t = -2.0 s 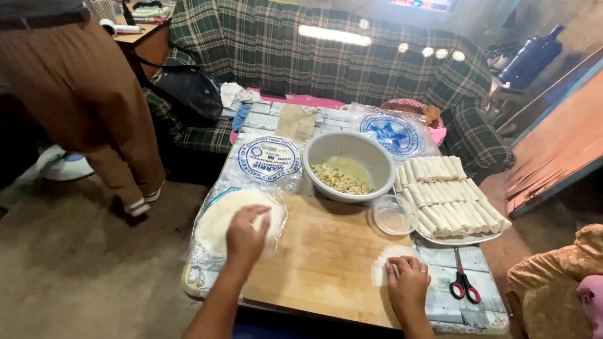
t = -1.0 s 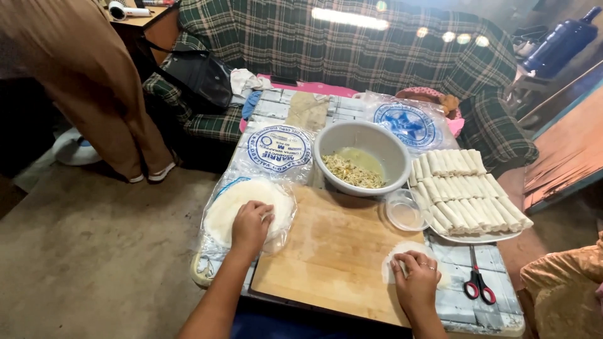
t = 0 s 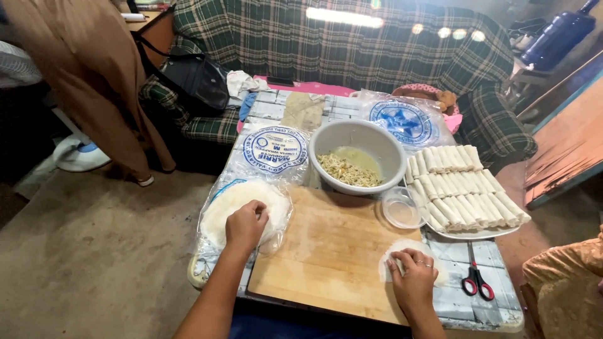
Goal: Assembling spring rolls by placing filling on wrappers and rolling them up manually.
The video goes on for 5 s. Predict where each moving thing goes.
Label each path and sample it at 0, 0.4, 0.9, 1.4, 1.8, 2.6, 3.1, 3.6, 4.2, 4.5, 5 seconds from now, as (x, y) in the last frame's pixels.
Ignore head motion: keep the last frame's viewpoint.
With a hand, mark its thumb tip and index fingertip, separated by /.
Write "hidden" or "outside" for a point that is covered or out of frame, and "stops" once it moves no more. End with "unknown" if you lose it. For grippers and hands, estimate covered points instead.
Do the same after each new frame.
left hand: (265, 213)/(264, 210) (267, 211)/(262, 211) (269, 211)/(267, 207) (267, 211)/(267, 206) (267, 212)/(266, 206) (266, 211)/(266, 205) (265, 210)/(265, 205) (263, 210)/(264, 204) (263, 210)/(263, 205) (260, 209)/(262, 206) (219, 197)/(225, 195)

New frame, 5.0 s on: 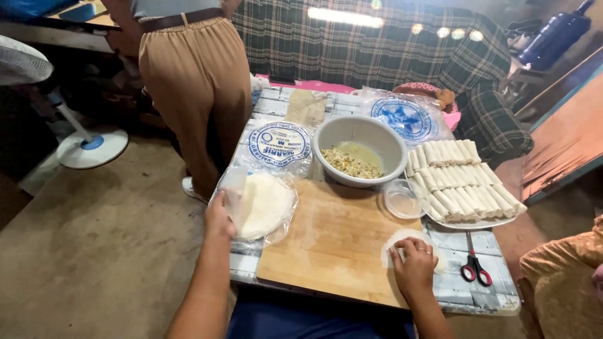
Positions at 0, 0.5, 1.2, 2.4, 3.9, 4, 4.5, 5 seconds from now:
round spring roll wrapper: (236, 195) (184, 185) (348, 236) (341, 228) stops
half wrapper piece: (405, 243) (405, 243) (403, 244) (433, 247) (341, 244) (340, 244) (342, 253) (342, 253)
left hand: (224, 190)/(229, 189) (164, 189)/(174, 161) (326, 258)/(330, 239) (340, 241)/(339, 221) (316, 249)/(312, 223) (318, 251)/(312, 223) (317, 242)/(313, 232) (315, 239)/(315, 233)
right hand: (391, 250)/(395, 247) (390, 250)/(395, 248) (396, 250)/(400, 245) (479, 245)/(466, 235) (370, 244)/(374, 231) (372, 243)/(376, 232) (346, 163)/(348, 152) (349, 166)/(348, 164)

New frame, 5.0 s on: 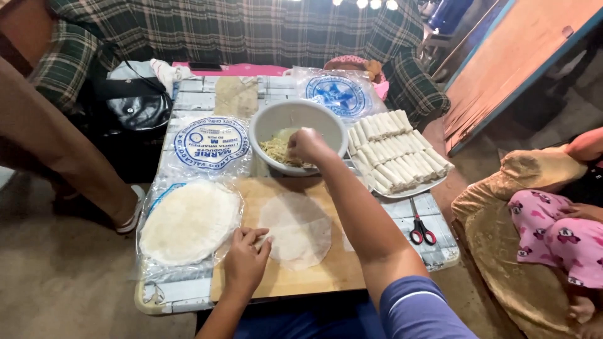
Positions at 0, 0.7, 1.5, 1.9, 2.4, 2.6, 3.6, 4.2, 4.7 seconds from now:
handful of vegetable filling: (293, 156) (300, 172) (297, 240) stops
left hand: (269, 239)/(267, 233) (264, 238)/(266, 229) (287, 241)/(282, 241) (287, 247)/(285, 241) (283, 245)/(281, 245) (290, 256)/(288, 233) (289, 248)/(286, 240) (290, 246)/(287, 235) (286, 241)/(283, 234)
right hand: (290, 155)/(289, 153) (305, 169)/(307, 161) (306, 242)/(304, 233) (302, 241)/(304, 235) (298, 243)/(302, 238) (295, 255)/(299, 234) (300, 238)/(303, 239) (303, 236)/(305, 236) (305, 233)/(304, 231)

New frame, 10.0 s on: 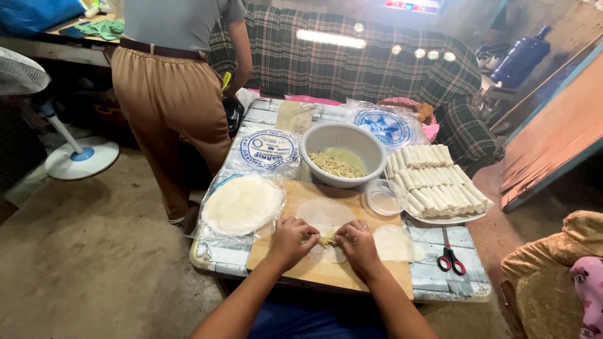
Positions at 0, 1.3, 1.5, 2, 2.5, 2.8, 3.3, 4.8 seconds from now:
left hand: (319, 237)/(317, 236) (319, 236)/(317, 235) (320, 236)/(317, 235) (319, 236)/(317, 235) (320, 236)/(318, 235) (319, 235)/(317, 234) (320, 237)/(317, 236) (298, 231)/(286, 231)
right hand: (335, 236)/(337, 236) (335, 234)/(336, 235) (335, 234)/(336, 235) (334, 235)/(336, 236) (335, 235)/(335, 234) (334, 235)/(335, 234) (334, 237)/(335, 236) (350, 231)/(353, 228)

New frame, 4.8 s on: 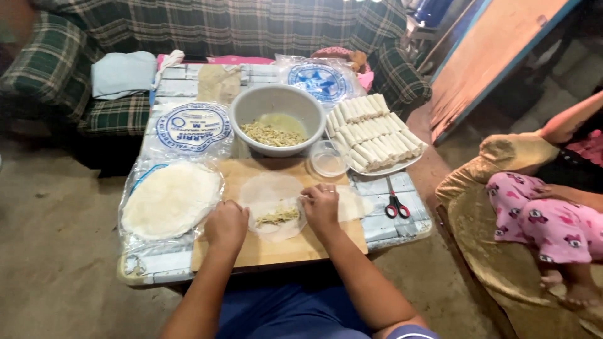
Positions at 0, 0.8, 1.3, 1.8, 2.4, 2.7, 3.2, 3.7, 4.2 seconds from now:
round spring roll wrapper: (273, 202) (271, 199) (273, 202) (277, 203) (274, 201) (287, 205) (286, 207) stops
half wrapper piece: (278, 221) (270, 221) (280, 223) (281, 222) (276, 219) (290, 221) hidden hidden hidden
handful of vegetable filling: (278, 217) (270, 217) (280, 218) (280, 218) (280, 218) (280, 218) (294, 217) (292, 220) (290, 222)
left hand: (247, 210)/(234, 212) (252, 209)/(239, 194) (253, 210)/(241, 195) (254, 213)/(240, 193) (258, 211)/(245, 185) (282, 208)/(276, 178) (281, 216)/(286, 193) (286, 191)/(279, 201) (281, 194)/(278, 195)
right hand: (301, 199)/(302, 196) (277, 215)/(282, 212) (279, 194)/(283, 192) (275, 133)/(277, 135) (294, 202)/(291, 191) (304, 195)/(318, 190) (304, 192)/(308, 190) (287, 206)/(295, 171) (298, 209)/(285, 204)

